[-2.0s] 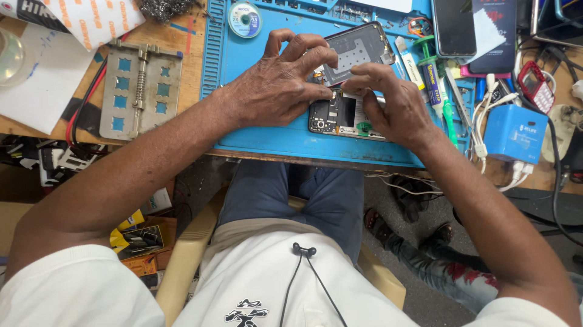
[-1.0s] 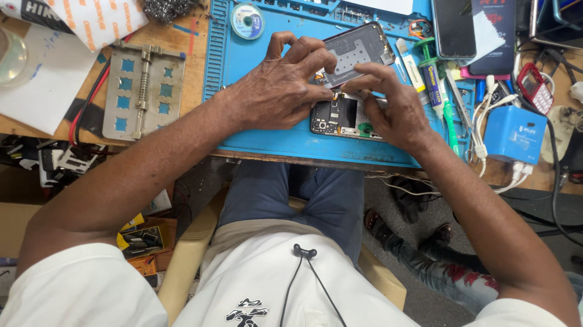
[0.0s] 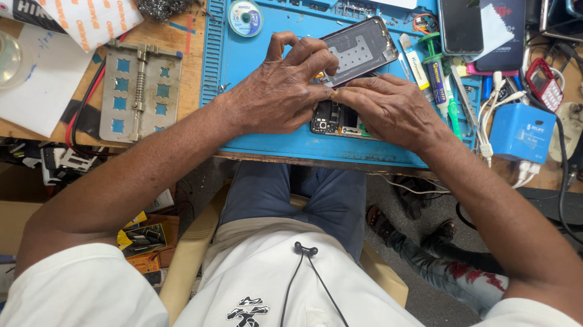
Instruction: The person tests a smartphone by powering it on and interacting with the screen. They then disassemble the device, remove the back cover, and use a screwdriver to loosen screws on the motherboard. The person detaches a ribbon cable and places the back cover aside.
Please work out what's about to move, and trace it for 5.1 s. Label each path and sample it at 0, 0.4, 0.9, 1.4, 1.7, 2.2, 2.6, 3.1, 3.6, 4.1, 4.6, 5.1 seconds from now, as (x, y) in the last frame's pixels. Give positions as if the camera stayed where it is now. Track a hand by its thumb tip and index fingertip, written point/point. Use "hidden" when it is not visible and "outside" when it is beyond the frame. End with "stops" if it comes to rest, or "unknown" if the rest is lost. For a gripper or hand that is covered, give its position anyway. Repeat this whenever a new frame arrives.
magenta phone back cover: (355, 50) (355, 48) (353, 48) (353, 49) (353, 51) (345, 59) (345, 58) (347, 61) (360, 54) (374, 64) (362, 70) (361, 73)
black and silver screwdriver: hidden hidden hidden hidden hidden (381, 84) (381, 84) (390, 89) (425, 97) (490, 115) (452, 115) (461, 112)
left hand: (308, 102)/(325, 95) (313, 104)/(329, 90) (313, 105)/(329, 91) (314, 106)/(330, 90) (310, 106)/(326, 93) (314, 88)/(318, 36) (293, 80)/(302, 27) (296, 63)/(288, 46) (320, 36)/(308, 33) (321, 54)/(329, 41) (309, 53)/(317, 50) (305, 66)/(318, 52)
right hand: (361, 105)/(339, 91) (373, 92)/(368, 71) (367, 100)/(356, 84) (365, 103)/(348, 85) (358, 108)/(341, 95) (389, 68)/(384, 51) (398, 97)/(400, 85) (408, 103)/(402, 86) (438, 126)/(436, 109) (454, 139)/(454, 108) (438, 127)/(443, 120) (418, 109)/(453, 74)

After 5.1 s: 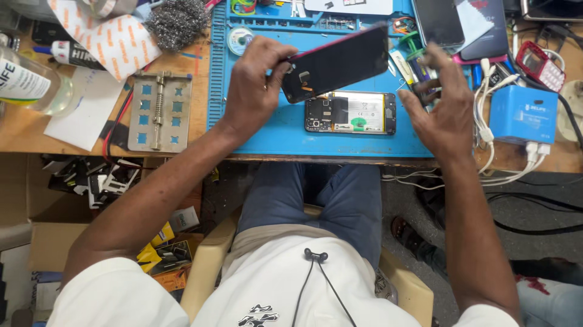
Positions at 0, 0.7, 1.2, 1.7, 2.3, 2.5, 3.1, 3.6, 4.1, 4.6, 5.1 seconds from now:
magenta phone back cover: (335, 64) (343, 108) (345, 77) (338, 60) (332, 66) (332, 66) (332, 66) (332, 66) (335, 63) (338, 48) (327, 42)
black and silver screwdriver: (421, 80) (425, 96) stops
tiny metal connector bracket: hidden hidden hidden hidden (323, 98) (325, 103) (333, 103) (334, 100) (347, 88) (332, 87) (322, 84)
left hand: (286, 65)/(294, 51) (308, 64)/(307, 61) (303, 47)/(300, 43) (298, 62)/(293, 65) (324, 99)/(316, 90) (321, 101)/(317, 94) (326, 102)/(330, 108) (326, 104)/(328, 97) (305, 88)/(322, 43) (298, 82)/(323, 25) (295, 81)/(311, 21)
right hand: (400, 94)/(426, 56) (386, 119)/(383, 103) (388, 80)/(390, 67) (376, 53)/(378, 32) (331, 100)/(329, 94) (331, 102)/(332, 99) (340, 104)/(340, 98) (346, 100)/(346, 98) (349, 86)/(350, 82) (339, 82)/(345, 66) (329, 82)/(333, 63)

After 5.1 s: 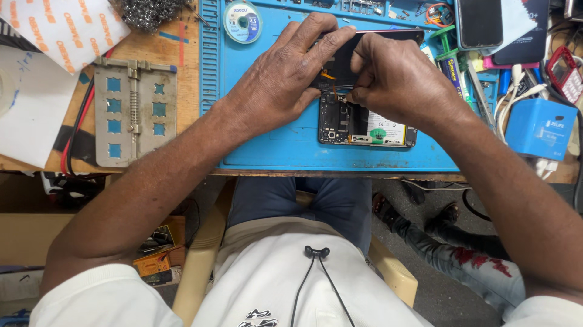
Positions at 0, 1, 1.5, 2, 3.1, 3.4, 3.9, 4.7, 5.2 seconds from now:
magenta phone back cover: (364, 55) (351, 51) (355, 54) (354, 54) (355, 51) (355, 52) (354, 52) (356, 50) (354, 64)
left hand: (314, 91)/(351, 27) (310, 90)/(338, 21) (312, 91)/(337, 23) (312, 92)/(336, 23) (311, 91)/(335, 22) (310, 91)/(335, 22) (307, 90)/(335, 22) (309, 92)/(335, 23) (306, 96)/(336, 30)
right hand: (354, 96)/(363, 75) (349, 86)/(351, 68) (354, 105)/(353, 101) (359, 104)/(355, 98) (350, 96)/(353, 88) (346, 95)/(344, 87) (347, 99)/(348, 88) (348, 96)/(348, 84) (480, 105)/(484, 92)

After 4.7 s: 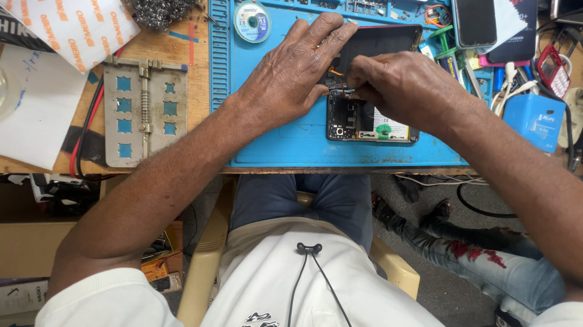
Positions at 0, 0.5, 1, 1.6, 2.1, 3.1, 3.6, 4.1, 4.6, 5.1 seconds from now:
magenta phone back cover: (370, 47) (368, 60) (376, 73) (377, 72) (382, 72) (379, 71) (383, 66) stops
black and silver screwdriver: (448, 102) (448, 102) (459, 109) (502, 152) (497, 112) (497, 108) (432, 81) (429, 81) (427, 82) (421, 96)
left hand: (322, 89)/(351, 22) (319, 93)/(353, 28) (326, 108)/(366, 41) (326, 99)/(369, 43) (326, 105)/(374, 44) (326, 100)/(371, 39) stops
right hand: (360, 93)/(361, 80) (485, 99)/(488, 86) (464, 129)/(465, 113) (491, 144)/(507, 138) (479, 106)/(556, 98) (471, 101)/(553, 92) (412, 80)/(476, 55) (406, 82)/(468, 56) (405, 84)/(467, 57) (391, 95)/(440, 70)

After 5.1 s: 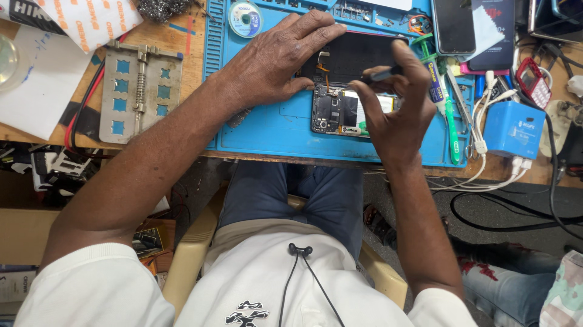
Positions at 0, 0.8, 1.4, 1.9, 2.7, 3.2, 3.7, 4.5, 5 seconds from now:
magenta phone back cover: (357, 58) (354, 62) (351, 61) (357, 72) (361, 122) (378, 84) (377, 95) (372, 118) (375, 139)
opened smartphone body: (353, 112) (353, 112) (353, 112) (353, 112) (358, 123) (368, 90) (365, 90) (369, 111) (370, 131)
black and silver screwdriver: (381, 74) (382, 82) (381, 79) (484, 78) (436, 180) stops
left hand: (309, 87)/(344, 25) (306, 90)/(345, 32) (309, 94)/(347, 32) (305, 82)/(346, 32) (307, 137)/(342, 127) (359, 149)/(326, 87) (375, 132)/(349, 60) (353, 104)/(366, 81) (365, 104)/(385, 94)
right hand: (362, 82)/(401, 54) (354, 79)/(378, 43) (350, 78)/(377, 34) (444, 93)/(487, 61) (377, 156)/(381, 120) (391, 137)/(395, 95) (381, 149)/(389, 107) (361, 164)/(392, 125) (418, 95)/(412, 82)

